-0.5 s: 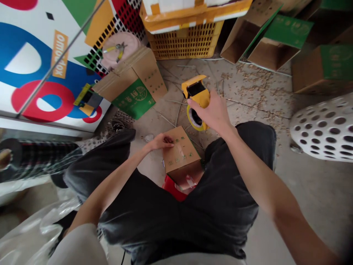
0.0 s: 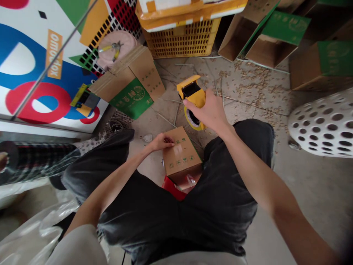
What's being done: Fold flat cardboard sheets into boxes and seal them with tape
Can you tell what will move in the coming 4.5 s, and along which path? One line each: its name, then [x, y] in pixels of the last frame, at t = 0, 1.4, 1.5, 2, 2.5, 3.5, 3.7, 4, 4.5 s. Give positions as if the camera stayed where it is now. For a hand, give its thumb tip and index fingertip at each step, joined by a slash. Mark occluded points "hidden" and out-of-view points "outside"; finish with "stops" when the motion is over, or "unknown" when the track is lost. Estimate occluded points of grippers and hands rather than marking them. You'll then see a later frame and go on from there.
left hand: [175, 145]/[173, 144] [177, 144]/[173, 145] [178, 145]/[172, 145] [178, 144]/[172, 145] [179, 149]/[172, 145] [178, 148]/[173, 145] [177, 146]/[173, 145] [177, 146]/[174, 145] [179, 154]/[174, 145]
right hand: [185, 102]/[197, 96] [182, 105]/[195, 98] [182, 105]/[195, 98] [181, 106]/[194, 98] [181, 107]/[195, 98] [181, 109]/[193, 100] [180, 110]/[193, 99] [180, 110]/[192, 100] [180, 111]/[193, 102]

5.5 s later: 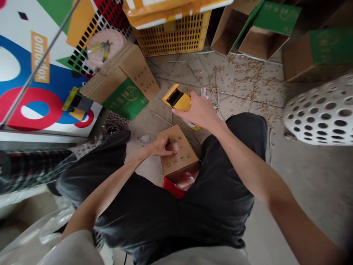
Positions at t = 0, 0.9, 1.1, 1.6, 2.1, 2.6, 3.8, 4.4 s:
yellow tape dispenser: [180, 104] [179, 105] [179, 105] [178, 105] [177, 109] [173, 112] [174, 115] [174, 116]
left hand: [176, 153]/[170, 144] [177, 153]/[170, 144] [177, 151]/[170, 143] [177, 151]/[170, 143] [184, 171]/[182, 149] [185, 170]/[183, 154] [183, 168]/[184, 158] [182, 170]/[184, 164]
right hand: [173, 111]/[186, 100] [173, 113]/[185, 101] [173, 113]/[185, 101] [172, 114]/[185, 101] [171, 117]/[183, 105] [168, 122]/[180, 110] [171, 124]/[181, 111] [171, 125]/[182, 112]

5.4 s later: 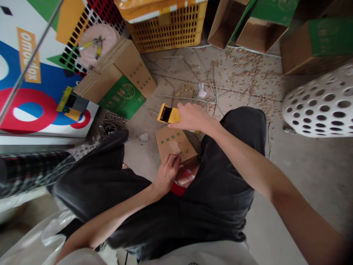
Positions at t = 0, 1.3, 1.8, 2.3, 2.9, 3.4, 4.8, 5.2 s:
left hand: [181, 164]/[183, 158] [178, 161]/[180, 157] [178, 167]/[182, 164] [179, 166]/[184, 162] [179, 171]/[186, 164] [178, 169]/[184, 163] [181, 165]/[180, 148] [180, 164]/[180, 155]
right hand: [170, 126]/[178, 111] [171, 128]/[179, 112] [172, 128]/[180, 113] [172, 129]/[180, 113] [173, 129]/[180, 113] stops

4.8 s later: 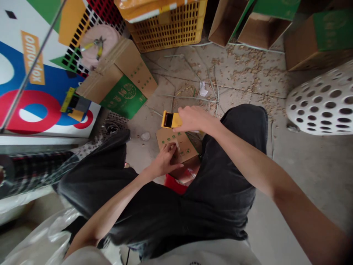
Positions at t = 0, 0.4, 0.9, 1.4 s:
left hand: [182, 164]/[181, 147] [181, 162]/[181, 154] [181, 163]/[182, 158] [180, 166]/[184, 163]

